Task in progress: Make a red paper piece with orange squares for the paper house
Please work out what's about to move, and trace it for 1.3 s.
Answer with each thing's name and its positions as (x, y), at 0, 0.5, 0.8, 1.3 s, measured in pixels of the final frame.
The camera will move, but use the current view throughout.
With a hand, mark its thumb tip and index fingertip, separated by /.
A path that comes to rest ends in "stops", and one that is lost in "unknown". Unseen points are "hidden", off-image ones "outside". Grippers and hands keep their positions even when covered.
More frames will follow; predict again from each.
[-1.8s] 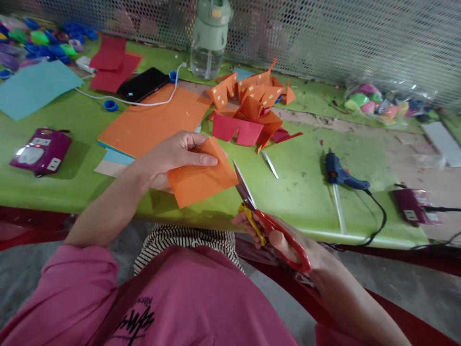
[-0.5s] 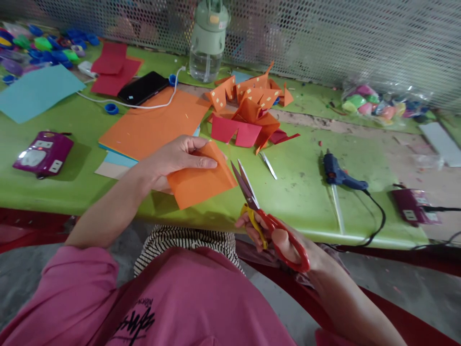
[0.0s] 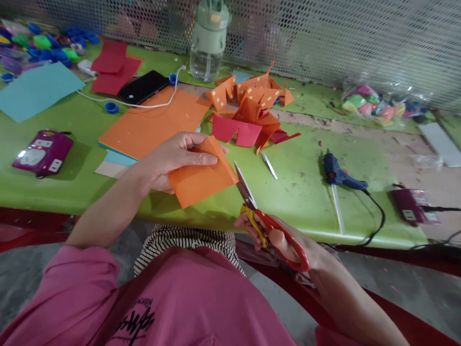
right hand: (278, 233)/(241, 228) (269, 234)/(240, 228) (270, 235)/(242, 230) (267, 232)/(243, 232)

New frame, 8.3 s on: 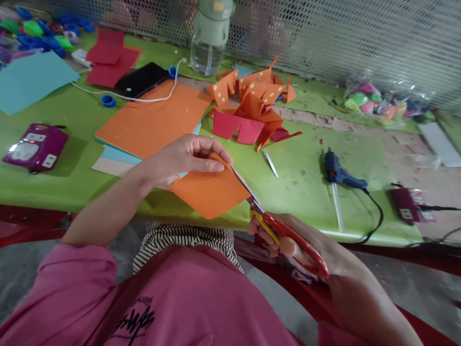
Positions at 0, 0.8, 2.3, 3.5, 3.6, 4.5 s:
red and yellow scissors: (269, 220) (265, 222) hidden (265, 231) (264, 230) (259, 176)
folded orange paper sheet: (211, 188) (207, 186) (199, 215) (198, 220) (194, 224) (206, 180)
left hand: (226, 169)/(227, 162) (225, 162)/(225, 161) (235, 191)/(233, 186) (231, 200)/(228, 196) (232, 202)/(227, 198) (223, 143)/(222, 141)
right hand: (280, 245)/(265, 244) (288, 251)/(248, 239) unknown

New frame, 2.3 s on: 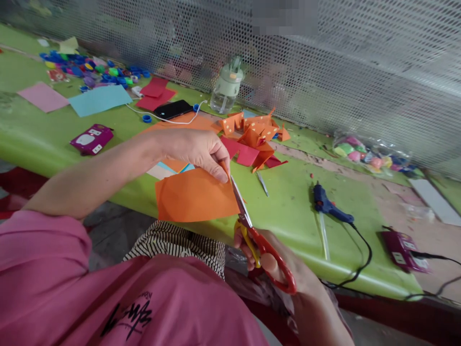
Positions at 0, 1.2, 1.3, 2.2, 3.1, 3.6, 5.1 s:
red and yellow scissors: hidden (247, 229) (247, 229) (253, 196) (249, 194) stops
folded orange paper sheet: (197, 196) (196, 202) (193, 204) (206, 185) (200, 151) (209, 140) (212, 135)
narrow orange paper strip: hidden hidden hidden hidden (246, 150) (246, 152) (235, 171)
left hand: (225, 181)/(225, 181) (222, 190)/(220, 189) (222, 191)/(219, 190) (224, 157)/(223, 156) (210, 125)/(211, 124) (216, 112)/(217, 109) (237, 173)/(232, 173)

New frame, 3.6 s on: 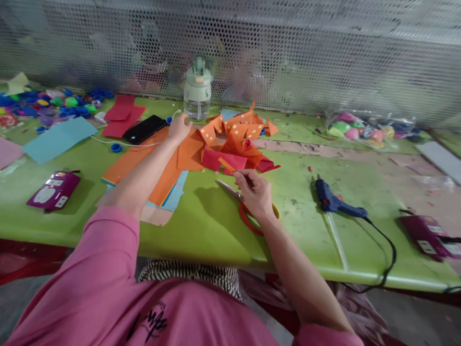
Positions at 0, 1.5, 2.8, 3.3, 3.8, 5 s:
red and yellow scissors: (243, 202) (243, 202) (237, 210) stops
narrow orange paper strip: (228, 166) (217, 195) (210, 183) (211, 185) (211, 185) (214, 190)
left hand: (189, 123)/(190, 118) (220, 197)/(215, 196) (209, 183)/(207, 182) (209, 184)/(207, 182) (210, 186)/(208, 185) (213, 188)/(207, 186)
right hand: (235, 173)/(233, 176) (220, 188)/(222, 189) (215, 233)/(232, 212) (217, 232)/(235, 206) (217, 230)/(237, 208) (224, 224)/(241, 210)

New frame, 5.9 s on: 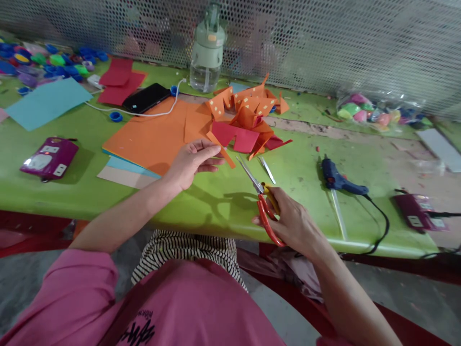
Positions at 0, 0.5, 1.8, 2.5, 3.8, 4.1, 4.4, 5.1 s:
red and yellow scissors: (264, 196) (251, 198) stops
narrow orange paper strip: (221, 150) (220, 152) (233, 157) (233, 162) (235, 162) (235, 163) (233, 167) (234, 161)
left hand: (222, 146)/(215, 149) (222, 147)/(215, 150) (236, 169)/(231, 167) (234, 168)/(230, 173) (234, 172)/(229, 173) (234, 172)/(229, 173) (232, 174)/(227, 176) (229, 154)/(221, 164)
right hand: (249, 209)/(261, 196) (254, 209)/(258, 191) (233, 163)/(239, 169) (233, 162)/(235, 165) (234, 163)/(233, 165) (235, 162)/(235, 166) (234, 162)/(236, 166) (243, 156)/(243, 163)

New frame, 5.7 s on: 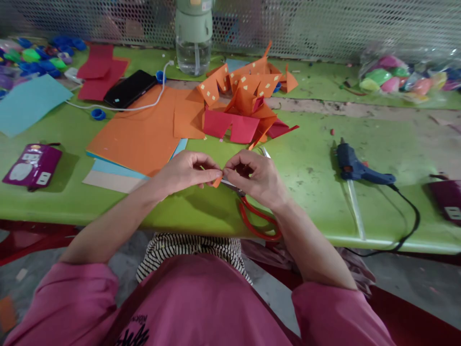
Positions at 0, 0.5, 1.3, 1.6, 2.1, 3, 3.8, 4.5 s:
narrow orange paper strip: (218, 180) (219, 159) (220, 164) stops
left hand: (223, 174)/(218, 178) (220, 158)/(212, 163) (219, 167)/(217, 169) (219, 170)/(218, 170) (227, 171)/(225, 167) (219, 164)/(219, 165) (224, 162)/(220, 169) (223, 166)/(219, 166)
right hand: (222, 170)/(227, 174) (224, 170)/(217, 170) (220, 165)/(226, 166) (219, 165)/(225, 164) (222, 163)/(228, 164) stops

